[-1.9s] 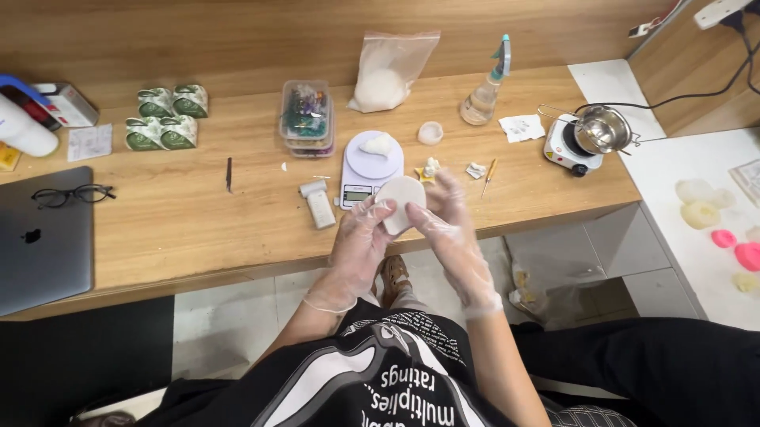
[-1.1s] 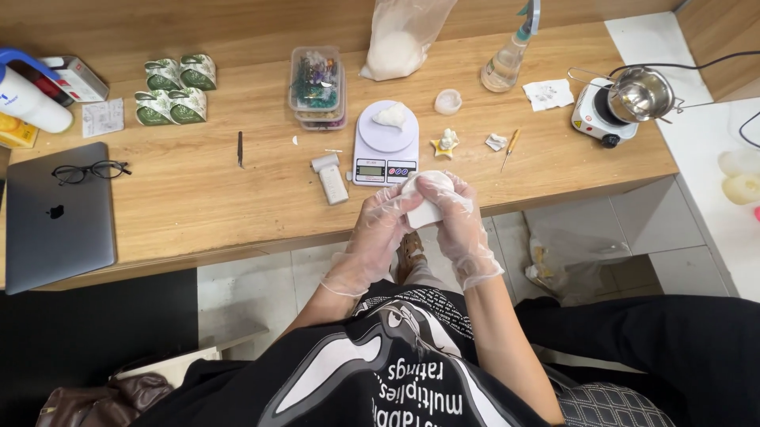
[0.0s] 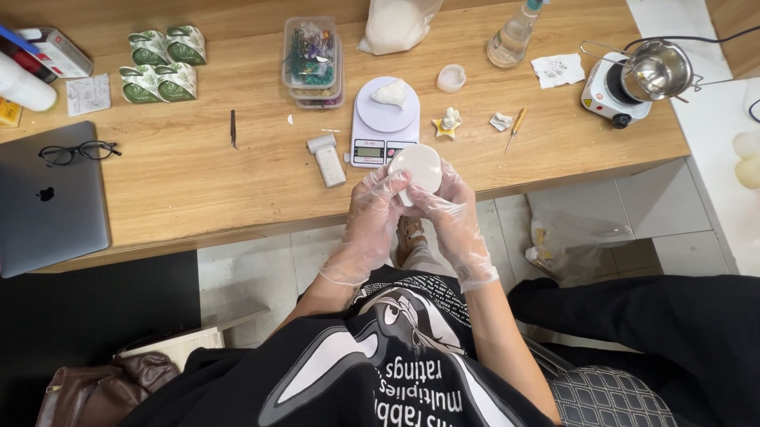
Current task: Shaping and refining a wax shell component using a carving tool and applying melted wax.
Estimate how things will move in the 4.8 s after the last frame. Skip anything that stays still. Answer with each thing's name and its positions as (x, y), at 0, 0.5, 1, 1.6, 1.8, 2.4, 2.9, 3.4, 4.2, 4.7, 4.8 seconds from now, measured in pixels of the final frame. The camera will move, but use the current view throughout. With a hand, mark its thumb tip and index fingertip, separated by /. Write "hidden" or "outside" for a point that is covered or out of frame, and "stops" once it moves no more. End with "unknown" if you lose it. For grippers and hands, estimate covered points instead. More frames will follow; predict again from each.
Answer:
white silicone mold top half: (417, 170) (419, 178) (419, 179) (465, 157) (472, 157) (469, 160) (465, 176) (421, 163) (431, 172) (441, 184) (442, 185)
white silicone mold bottom half: hidden hidden hidden (422, 182) (421, 180) (420, 174) (418, 164) (408, 172) hidden hidden hidden
left hand: (404, 174)/(411, 164) (407, 179)/(416, 165) (407, 177)/(413, 168) (379, 156)/(419, 160) (377, 156)/(418, 159) (375, 155)/(411, 156) (378, 153)/(398, 150) (388, 156)/(406, 151) (415, 176)/(425, 165) (426, 183)/(435, 175) (427, 186)/(435, 176)
right hand: (411, 187)/(413, 160) (428, 178)/(419, 167) (400, 213)/(423, 150) (490, 153)/(463, 140) (511, 157)/(469, 143) (504, 162)/(461, 147) (479, 177)/(461, 166) (422, 183)/(422, 149) (433, 174)/(420, 167) (441, 170)/(426, 167) (439, 172)/(427, 169)

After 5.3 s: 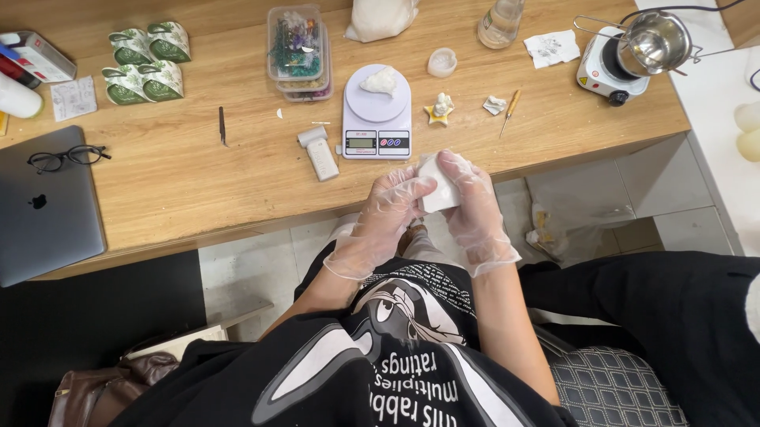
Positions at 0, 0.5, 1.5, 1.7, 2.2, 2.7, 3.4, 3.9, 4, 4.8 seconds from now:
white silicone mold top half: (438, 183) (437, 171) (429, 167) (432, 170) (440, 187) (441, 157) (502, 122) (544, 115) (546, 112) (566, 90)
wooden-handled carving needle tool: (509, 110) (509, 110) (509, 110) (509, 110) (509, 110) (509, 110) (547, 137) (670, 85) (668, 56) (701, 76)
left hand: (432, 181)/(442, 168) (420, 174)/(431, 164) (413, 169)/(426, 158) (415, 174)/(426, 164) (428, 186)/(439, 175) (429, 155)/(434, 152) (501, 122)/(493, 117) (548, 118)/(545, 112) (549, 115)/(546, 109) (571, 87)/(567, 86)
right hand: (447, 157)/(431, 160) (443, 163)/(426, 155) (440, 168)/(424, 157) (439, 169)/(427, 159) (441, 166)/(430, 165) (509, 141)/(501, 157) (517, 153)/(512, 161) (605, 134)/(597, 129) (594, 111)/(595, 102) (645, 114)/(620, 124)

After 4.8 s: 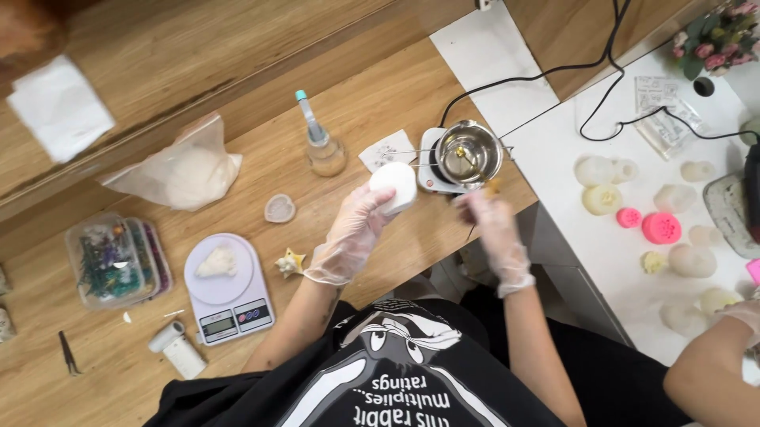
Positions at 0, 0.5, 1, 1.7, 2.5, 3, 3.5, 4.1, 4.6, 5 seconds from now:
white silicone mold top half: (393, 186) (447, 169) (471, 164) stops
wooden-handled carving needle tool: (484, 199) (552, 170) (549, 175) (541, 177) (537, 177) (539, 175) (536, 175) (541, 175) (547, 177) (546, 179)
left hand: (391, 191)/(397, 175) (449, 171)/(453, 164) (470, 165)/(472, 162) stops
right hand: (482, 186)/(464, 197) (533, 165)/(511, 177) (526, 179)/(527, 181) (521, 181)/(517, 184) (519, 182)/(514, 182) (520, 180)/(514, 181) (518, 180)/(513, 180) (517, 180)/(514, 182) (522, 183)/(521, 185) (520, 185)/(522, 190)

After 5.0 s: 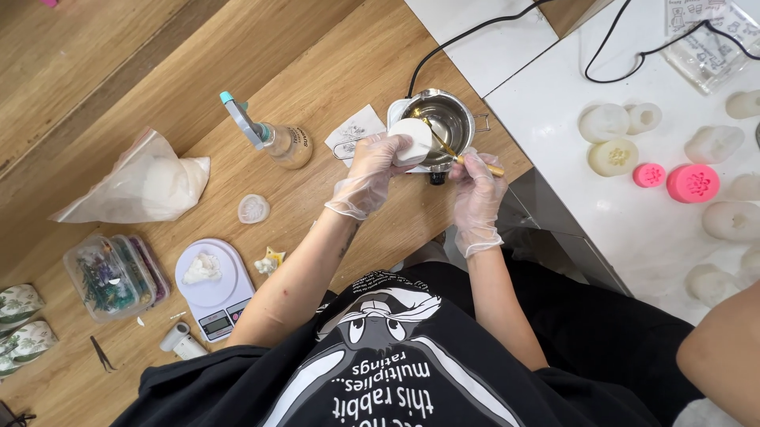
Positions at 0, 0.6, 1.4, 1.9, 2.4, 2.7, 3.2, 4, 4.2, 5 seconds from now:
white silicone mold top half: (410, 140) (412, 141) (411, 142) (411, 142) (412, 141) (412, 144) (403, 146) (291, 194) (273, 185) (279, 180)
white silicone mold bottom half: hidden hidden hidden hidden hidden hidden hidden (299, 208) (282, 197) (295, 176)
wooden-handled carving needle tool: (470, 163) (471, 160) (472, 160) (470, 155) (472, 156) (470, 153) (473, 154) (447, 170) (392, 181) (319, 212)
left hand: (408, 138)/(414, 136) (409, 140)/(414, 137) (409, 141)/(414, 139) (409, 141)/(414, 137) (409, 139)/(414, 138) (409, 144)/(414, 142) (400, 147)/(407, 144) (281, 197)/(289, 190) (258, 187)/(276, 175) (275, 184)/(282, 170)
right hand: (471, 155)/(475, 161) (476, 152)/(474, 155) (472, 151)/(476, 155) (474, 151)/(475, 151) (472, 151)/(475, 151) (469, 148)/(471, 147) (471, 149)/(472, 144) (442, 175)/(442, 157) (395, 187)/(395, 166) (297, 164)/(290, 152)

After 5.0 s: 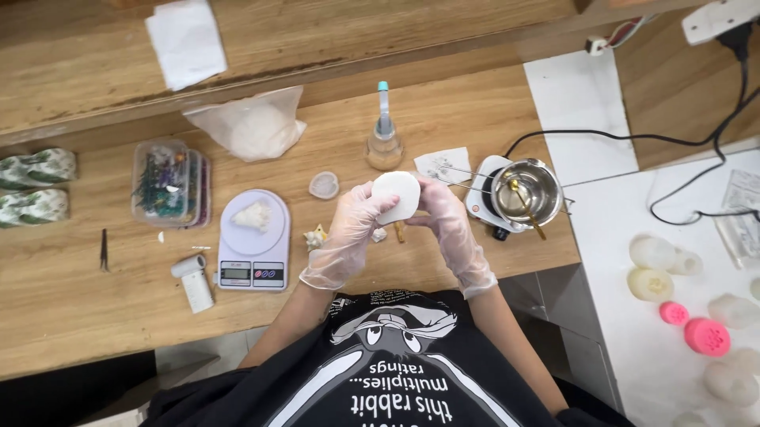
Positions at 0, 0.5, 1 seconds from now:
white silicone mold top half: (395, 195) (432, 196) (432, 192)
white silicone mold bottom half: (405, 197) (433, 188) hidden
left hand: (396, 197)/(399, 188) (433, 203)/(436, 196) (430, 196)/(432, 186)
right hand: (426, 189)/(409, 177) (446, 207)/(437, 184) (430, 208)/(452, 160)

